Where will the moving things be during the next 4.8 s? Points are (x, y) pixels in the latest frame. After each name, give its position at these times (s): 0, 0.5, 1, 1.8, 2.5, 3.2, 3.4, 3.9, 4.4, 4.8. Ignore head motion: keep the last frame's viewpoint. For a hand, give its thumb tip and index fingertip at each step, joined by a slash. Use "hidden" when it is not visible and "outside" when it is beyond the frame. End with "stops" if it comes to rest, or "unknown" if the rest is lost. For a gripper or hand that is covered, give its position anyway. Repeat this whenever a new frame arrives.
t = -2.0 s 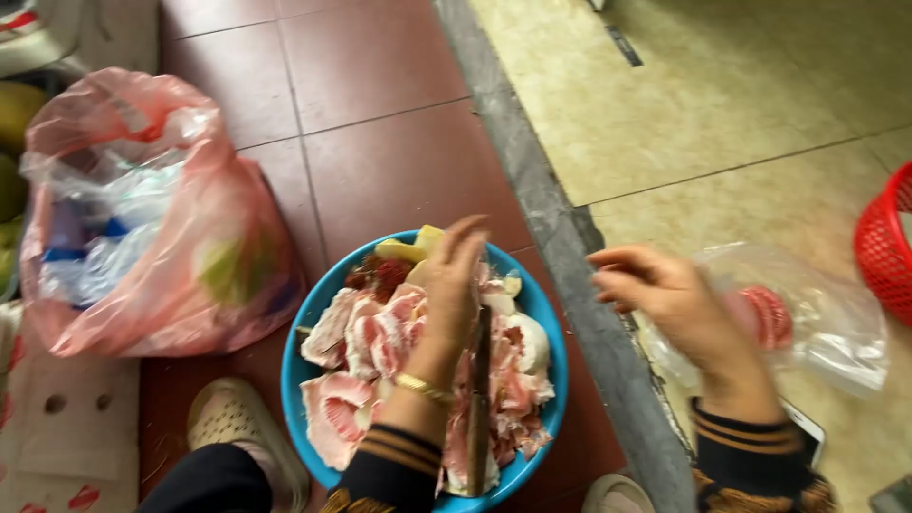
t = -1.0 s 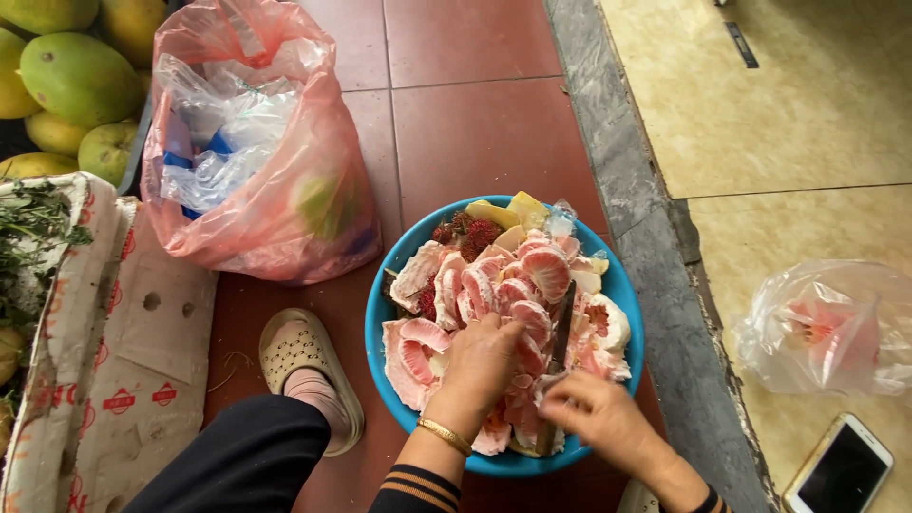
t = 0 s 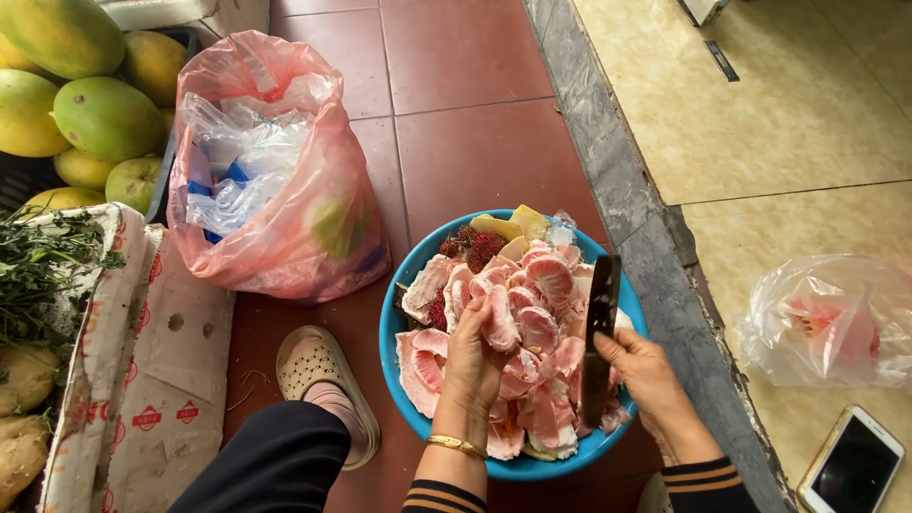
dark knife with wooden handle: (600, 342) (540, 360) (548, 372) (540, 333) (542, 306) (602, 293) (603, 286) (594, 348) (561, 327) (561, 327)
pink pomelo segment: (497, 316) (488, 311) (502, 305) (532, 308) (554, 316) (553, 334) (557, 337) (536, 315) (540, 315) (549, 319)
left hand: (492, 308)/(488, 302) (475, 283)/(487, 304) (489, 280)/(498, 288) (524, 278)/(527, 286) (559, 284)/(563, 278) (566, 305)/(574, 296) (569, 310)/(579, 294) (531, 282)/(546, 305) (528, 278)/(539, 297) (541, 280)/(555, 292)
right hand: (596, 338)/(591, 349) (538, 389)/(538, 328) (551, 395)/(553, 344) (549, 361)/(555, 302) (556, 352)/(564, 287) (633, 285)/(598, 294) (640, 285)/(606, 295) (608, 321)/(624, 313) (554, 318)/(550, 307) (566, 305)/(564, 311)

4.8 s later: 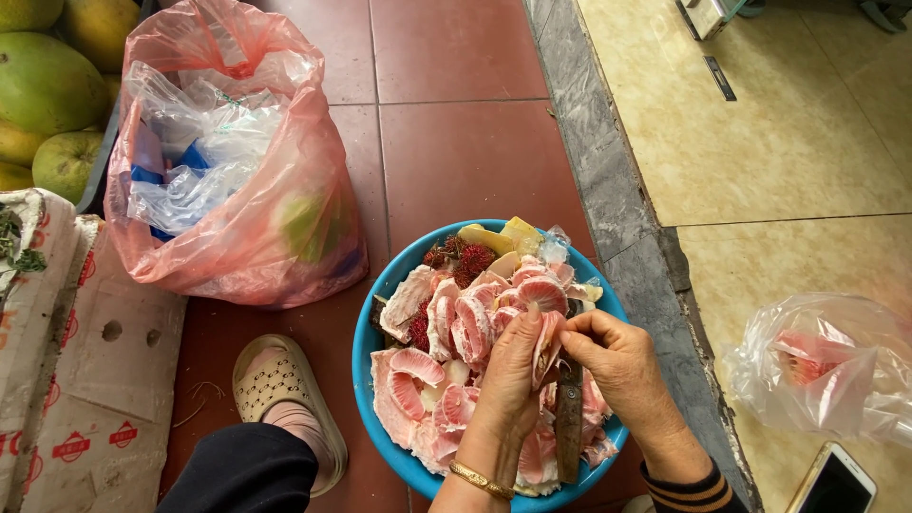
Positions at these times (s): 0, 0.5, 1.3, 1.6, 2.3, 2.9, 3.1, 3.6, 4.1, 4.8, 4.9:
pink pomelo segment: (544, 349) (554, 339) (528, 335) (517, 339) (536, 343) (539, 326) (556, 322) (561, 314) stops
left hand: (539, 307)/(553, 321) (538, 309)/(551, 304) (513, 318)/(519, 300) (478, 308)/(511, 310) (534, 299)/(510, 292) (533, 305)/(511, 303) (549, 317)/(525, 298) (558, 320)/(546, 304) stops
right hand: (562, 334)/(560, 340) (575, 338)/(577, 353) (539, 349)/(535, 359) (550, 357)/(546, 355) (567, 334)/(571, 329) (565, 351)/(576, 322) (590, 328)/(599, 306) (594, 317)/(587, 317) stops

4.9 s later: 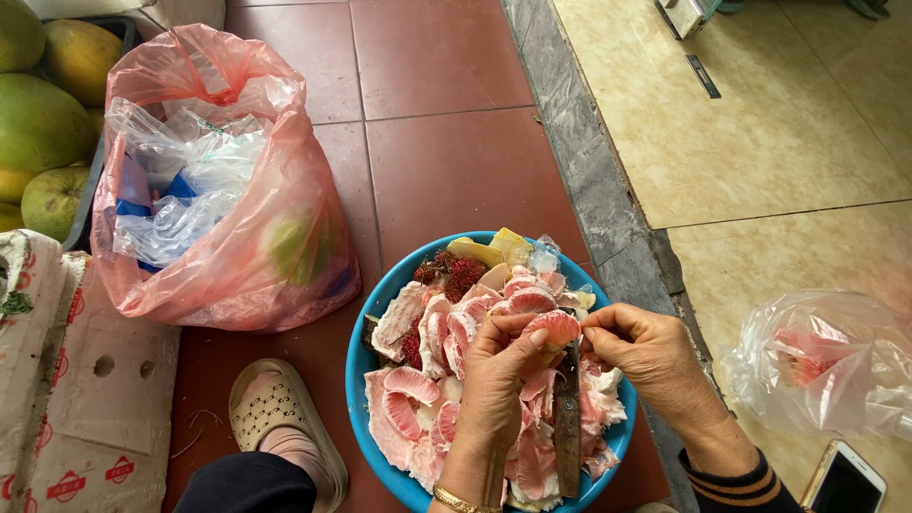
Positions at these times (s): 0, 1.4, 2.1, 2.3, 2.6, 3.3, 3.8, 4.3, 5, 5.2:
pink pomelo segment: (551, 329) (557, 340) (533, 335) (536, 348) (496, 342) (529, 332) (535, 339) (539, 337) stops
thin pale pink pomelo membrane: hidden hidden hidden (551, 346) (621, 288) (558, 414) stops
left hand: (543, 331)/(535, 325) (562, 337)/(567, 326) (528, 322)/(532, 322) (521, 316)/(533, 328) (484, 308)/(489, 320) (510, 314)/(523, 293) (532, 328)/(526, 304) (539, 328)/(529, 307) stops
right hand: (587, 334)/(579, 335) (574, 340)/(574, 344) (540, 354)/(544, 363) (550, 353)/(558, 362) (630, 294)/(636, 310) (547, 338)/(545, 336) (555, 338)/(551, 339) (557, 328)/(558, 329) stops

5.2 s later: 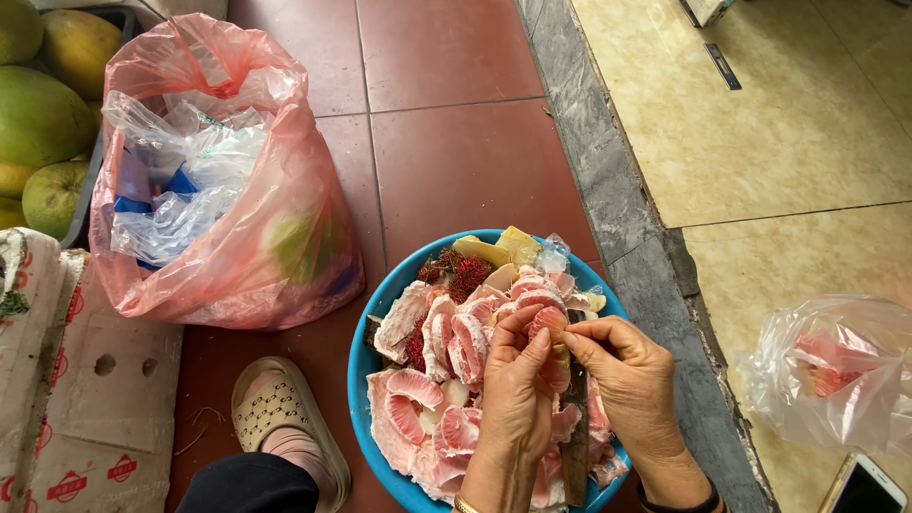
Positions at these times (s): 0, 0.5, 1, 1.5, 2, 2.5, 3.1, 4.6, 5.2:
pink pomelo segment: (550, 342) (552, 339) (547, 338) (548, 335) (538, 332) (541, 332) (542, 332) (539, 329) (518, 334)
left hand: (548, 333)/(535, 310) (553, 335)/(540, 316) (546, 332)/(531, 313) (546, 329)/(533, 309) (536, 324)/(522, 304) (535, 325)/(522, 304) (539, 325)/(531, 303) (532, 322)/(523, 298) (490, 309)/(509, 296)
right hand: (566, 338)/(567, 335) (566, 334)/(576, 336) (565, 340)/(565, 336) (561, 339)/(561, 339) (554, 348)/(554, 336) (560, 347)/(554, 339) (562, 361)/(559, 352) (561, 367)/(556, 365) (608, 386)/(599, 372)

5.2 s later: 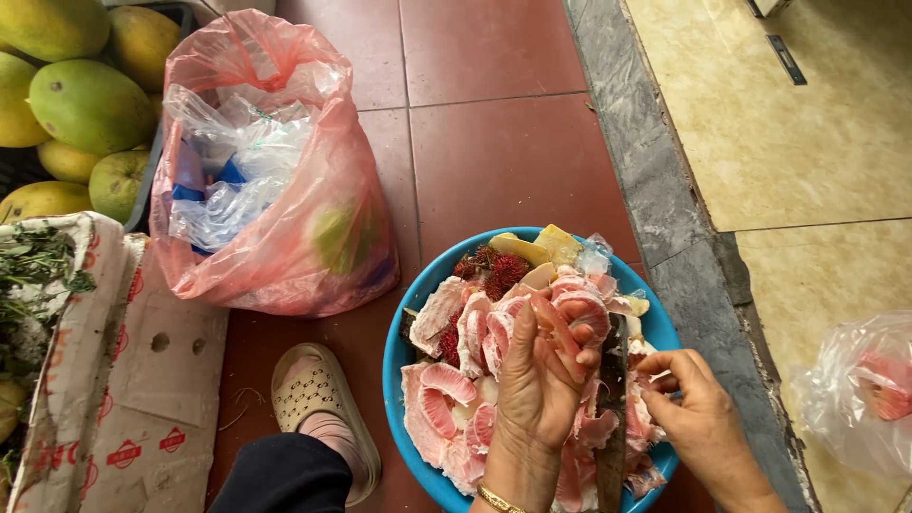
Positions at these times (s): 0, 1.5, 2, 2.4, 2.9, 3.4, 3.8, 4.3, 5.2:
dark knife with wooden handle: (611, 413) (642, 444) (588, 435) (590, 430) (577, 406) (733, 404) (601, 419) (597, 398) (619, 399)
pink pomelo segment: (557, 333) (542, 354) (530, 353) (549, 356) (545, 346) (571, 356) (563, 350) (581, 354) (589, 358)
left hand: (530, 307)/(549, 295) (500, 304)/(541, 318) (467, 316)/(534, 268) (500, 319)/(537, 315) (537, 312)/(557, 322) (538, 305)/(568, 282) (518, 314)/(557, 316) (560, 330)/(578, 326) (554, 328)/(602, 327)
right hand: (649, 392)/(639, 377) (636, 470)/(657, 376) (606, 481)/(608, 398) (600, 468)/(603, 389) (598, 452)/(596, 378) (736, 399)/(711, 356) (609, 461)/(624, 373) (600, 437)/(612, 350) (633, 446)/(616, 360)

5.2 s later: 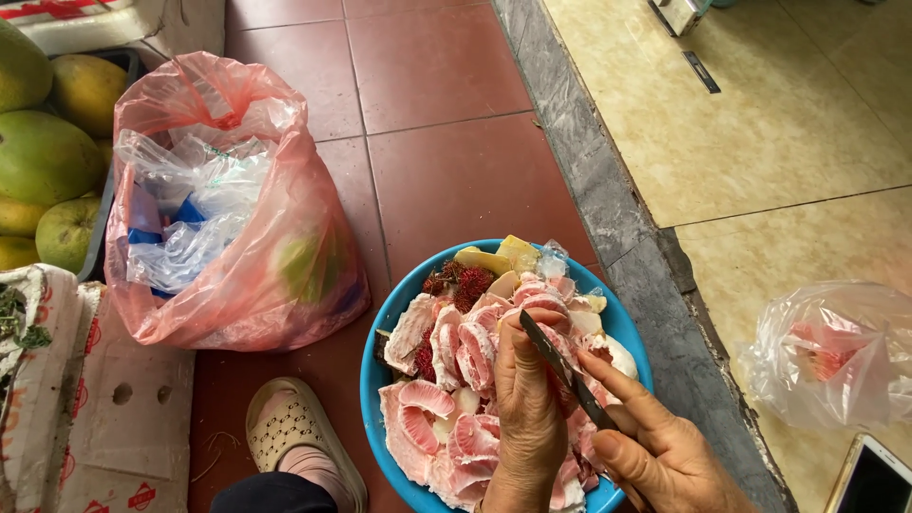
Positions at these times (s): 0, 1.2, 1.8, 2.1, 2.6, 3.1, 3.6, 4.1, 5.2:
dark knife with wooden handle: (580, 389) (681, 421) (579, 405) stops
pink pomelo segment: (551, 356) (588, 392) (525, 356) (524, 356) (527, 349) (509, 343) (492, 335) (524, 339) (902, 358)
left hand: (517, 332)/(561, 326) (572, 352)/(593, 359) (487, 311)/(512, 289) (485, 317)/(501, 292) (503, 327)/(514, 323) (479, 325)/(492, 312) (457, 324)/(447, 311) (479, 317)/(501, 286) (677, 371)/(654, 344)
right hand: (601, 434)/(579, 356) (693, 402)/(650, 350) (581, 390)/(585, 359) (588, 368)/(578, 317) (553, 368)/(551, 378) (588, 380)/(585, 380) (629, 372)/(621, 350) (654, 358)/(634, 394) (888, 359)/(908, 380)

